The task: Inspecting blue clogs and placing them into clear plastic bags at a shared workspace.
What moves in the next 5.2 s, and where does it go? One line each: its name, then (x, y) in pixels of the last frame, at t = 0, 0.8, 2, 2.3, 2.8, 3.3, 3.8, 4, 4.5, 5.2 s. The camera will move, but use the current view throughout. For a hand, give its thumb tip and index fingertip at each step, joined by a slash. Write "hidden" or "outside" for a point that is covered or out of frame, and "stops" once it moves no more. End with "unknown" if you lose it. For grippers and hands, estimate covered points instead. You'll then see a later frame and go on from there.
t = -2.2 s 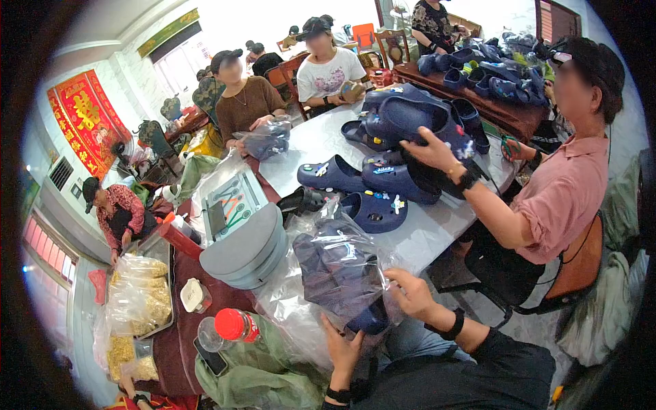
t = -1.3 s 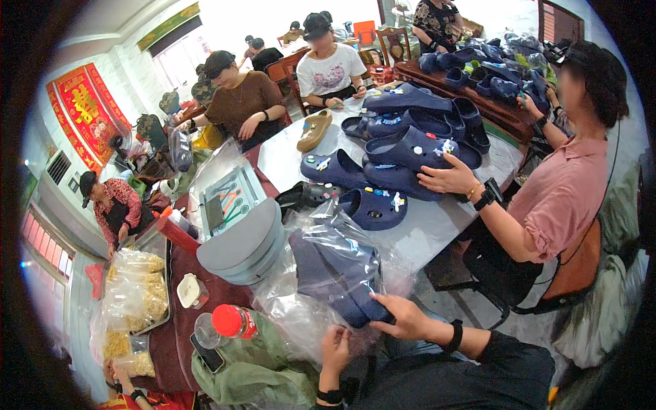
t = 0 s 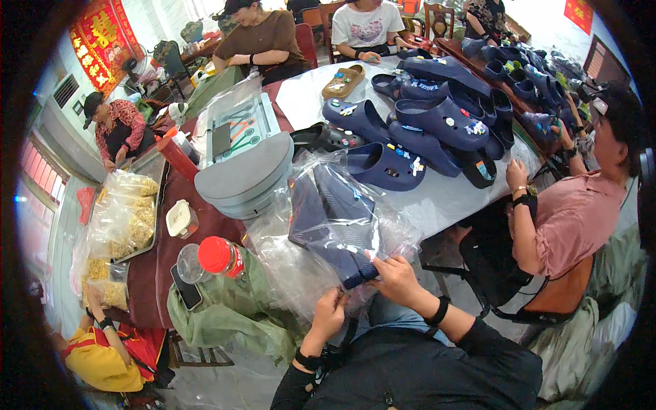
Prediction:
clear plastic bag with pair of blue clogs: (333, 223) (334, 221) (273, 295) (257, 308) (254, 333) hidden hidden hidden hidden hidden
left hand: (346, 297)/(343, 298) (348, 297)/(346, 289) (259, 318)/(253, 314) (244, 351)/(246, 343) (202, 368)/(201, 352) (194, 336)/(187, 330) (272, 313)/(262, 298) (332, 294)/(322, 277) (339, 301)/(328, 278) (360, 308)/(354, 291)
right hand: (371, 285)/(368, 251) (350, 290)/(361, 244) (356, 333)/(340, 289) (339, 352)/(315, 319) (282, 363)/(264, 358) (274, 337)/(256, 327) (372, 220)/(372, 198) (373, 230)/(372, 207) (378, 225)/(377, 221) (371, 231)/(375, 215)

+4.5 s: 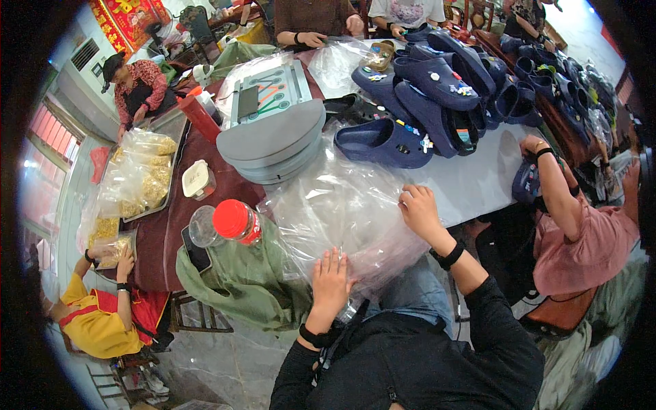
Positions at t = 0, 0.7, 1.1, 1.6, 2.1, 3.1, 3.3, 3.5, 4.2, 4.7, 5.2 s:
navy clog with yellow and white charms: (384, 143) (384, 143) (384, 143) (390, 143) (385, 177) (407, 181) (429, 192) (430, 244) (426, 266) (420, 264) (413, 257)
clear plastic zip bag: (346, 220) (347, 225) (343, 218) (348, 217) (348, 217) (348, 217) (347, 210) (349, 204) (358, 205) (357, 200) (362, 198)
left hand: (354, 278)/(346, 254) (374, 288)/(371, 269) (364, 275)/(355, 247) (360, 275)/(351, 246) (353, 274)/(353, 249) (354, 265)/(350, 244) (339, 253)/(341, 240) (352, 243)/(351, 225) (346, 246)/(350, 230) (338, 236)/(339, 205) (341, 231)/(343, 203)
right hand: (403, 206)/(403, 201) (396, 210)/(402, 195) (384, 201)/(382, 182) (392, 157)/(385, 143) (414, 192)/(414, 184) (411, 231)/(414, 213) (474, 246)/(458, 221) (492, 276)/(474, 259) (484, 290)/(466, 277) (476, 291)/(458, 276) (456, 298)/(444, 272)

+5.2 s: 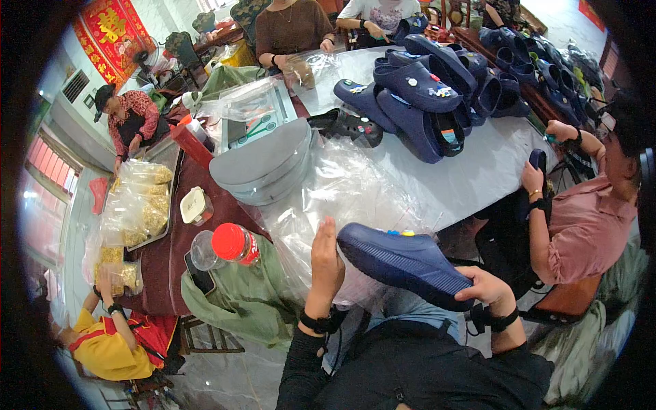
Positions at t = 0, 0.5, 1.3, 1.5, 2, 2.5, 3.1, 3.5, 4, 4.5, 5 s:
navy clog with yellow and white charms: (405, 264) (400, 251) (382, 222) (373, 224) (370, 221) (390, 211) (392, 211) (386, 224) (390, 210) (382, 205) (383, 206)
clear plastic zip bag: (343, 213) (339, 209) (353, 188) (342, 194) (346, 201) (351, 189) (353, 196) (357, 202) (389, 178) (364, 182) (368, 187)
left hand: (332, 246)/(331, 218) (366, 245)/(369, 221) (360, 251)/(333, 228) (357, 251)/(320, 234) (333, 243)/(328, 230) (361, 252)/(359, 232) (363, 254)/(349, 226) (385, 232)/(387, 208) (363, 248)/(355, 226) (348, 249)/(345, 232) (357, 255)/(345, 237)
right hand: (453, 299)/(439, 275) (430, 296)/(424, 273) (403, 263)/(397, 248) (394, 262)/(388, 248) (384, 264)/(382, 248) (396, 254)/(396, 241) (396, 262)/(397, 248) (397, 274)/(400, 251) (395, 253)/(393, 240) (385, 249)/(385, 233) (393, 237)/(389, 222)

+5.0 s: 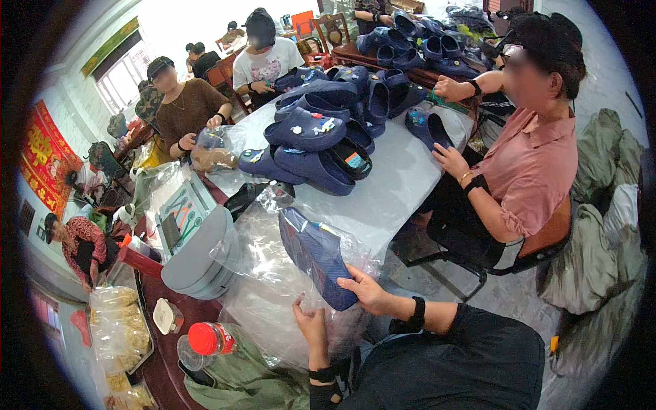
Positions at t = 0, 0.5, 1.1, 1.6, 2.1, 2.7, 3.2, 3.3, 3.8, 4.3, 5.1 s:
navy clog with yellow and white charms: (317, 256) (315, 256) (309, 253) (302, 254) (295, 246) (294, 246) (303, 238) (301, 237) (292, 234) (278, 240) (278, 240)
navy clog with blue and red charms: (428, 131) (428, 131) (428, 131) (428, 131) (428, 131) (428, 131) (428, 131) (428, 131) (428, 131) (428, 131) (350, 312)
left hand: (320, 306)/(301, 295) (321, 306)/(306, 298) (320, 305)/(315, 292) (313, 294)/(297, 277) (342, 294)/(346, 272) (328, 303)/(304, 296) (321, 309)/(312, 295) (318, 311)/(306, 297) (304, 301)/(294, 289) (306, 300)/(292, 289) (317, 295)/(303, 284)
right hand: (338, 279)/(330, 267) (337, 286)/(330, 271) (344, 279)/(338, 262) (335, 291)/(334, 269) (341, 295)/(334, 268) (334, 302)/(331, 274) (339, 288)/(338, 267) (334, 282)/(332, 262) (320, 275)/(324, 246) (385, 160)/(399, 146) (374, 313)/(354, 297)

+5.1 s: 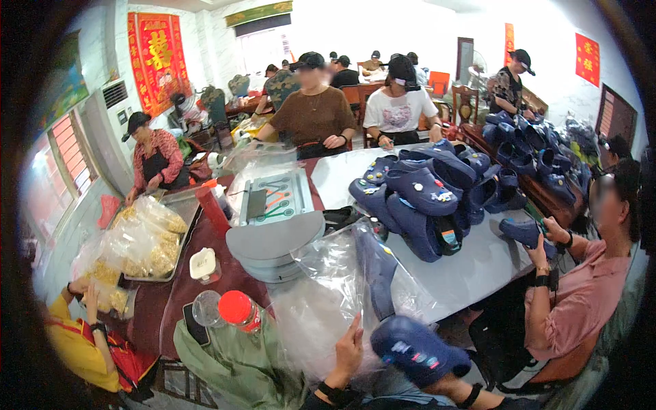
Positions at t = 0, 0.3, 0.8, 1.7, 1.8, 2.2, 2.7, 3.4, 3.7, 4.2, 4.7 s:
navy clog with blue and red charms: (418, 352) (412, 346) (412, 336) (399, 339) (399, 339) (394, 334) (395, 328) (390, 318) (388, 316) (382, 316) (377, 318)
clear plastic zip bag: (357, 275) (357, 274) (354, 274) (360, 277) (358, 276) (352, 276) (350, 278) (349, 281) (347, 282) stops
left hand: (362, 329)/(356, 314) (372, 324)/(368, 307) (380, 323)/(372, 303) (376, 336)/(377, 316) (374, 337)/(376, 317) (379, 334)/(379, 316) (379, 337)/(381, 319) (379, 343)/(383, 327) (376, 344)/(380, 329) (368, 341)/(371, 326) (365, 340)/(367, 326)
right hand: (405, 368)/(399, 347) (405, 382)/(405, 373) (408, 363)/(414, 358) (384, 363)/(386, 349) (384, 362)/(386, 349) (386, 362)/(384, 347) (382, 352)/(382, 338) (383, 355)/(381, 345) (381, 357)/(378, 349) (374, 367)/(371, 356) (410, 359)/(407, 333)

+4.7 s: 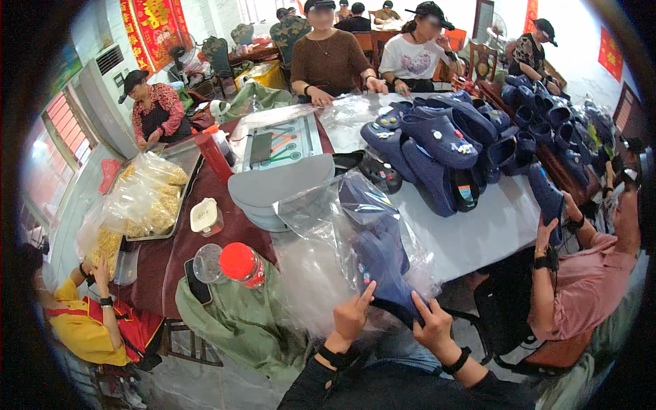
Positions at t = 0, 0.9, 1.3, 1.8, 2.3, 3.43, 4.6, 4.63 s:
navy clog with yellow and white charms: (369, 207) (369, 207) (369, 207) (369, 207) (375, 216) (372, 224) (366, 234) (366, 234)
navy clog with blue and red charms: (386, 275) (385, 262) (380, 254) (356, 254) (345, 245) (338, 228) stops
clear plastic zip bag: (351, 234) (352, 237) (350, 234) (348, 239) (350, 241) (349, 244) stops
left hand: (371, 298)/(375, 282) (354, 291)/(350, 289) (358, 288)/(353, 293) (358, 298)/(356, 295) (345, 293)/(350, 294) (345, 298)/(354, 294) (333, 296)/(349, 297) (334, 297)/(349, 297)
right hand: (417, 320)/(415, 292) (416, 301)/(424, 276) (404, 297)/(412, 270) (374, 312)/(382, 278) (370, 301)/(360, 266) (357, 284)/(359, 266) (375, 289)/(379, 260) (375, 289)/(380, 260)

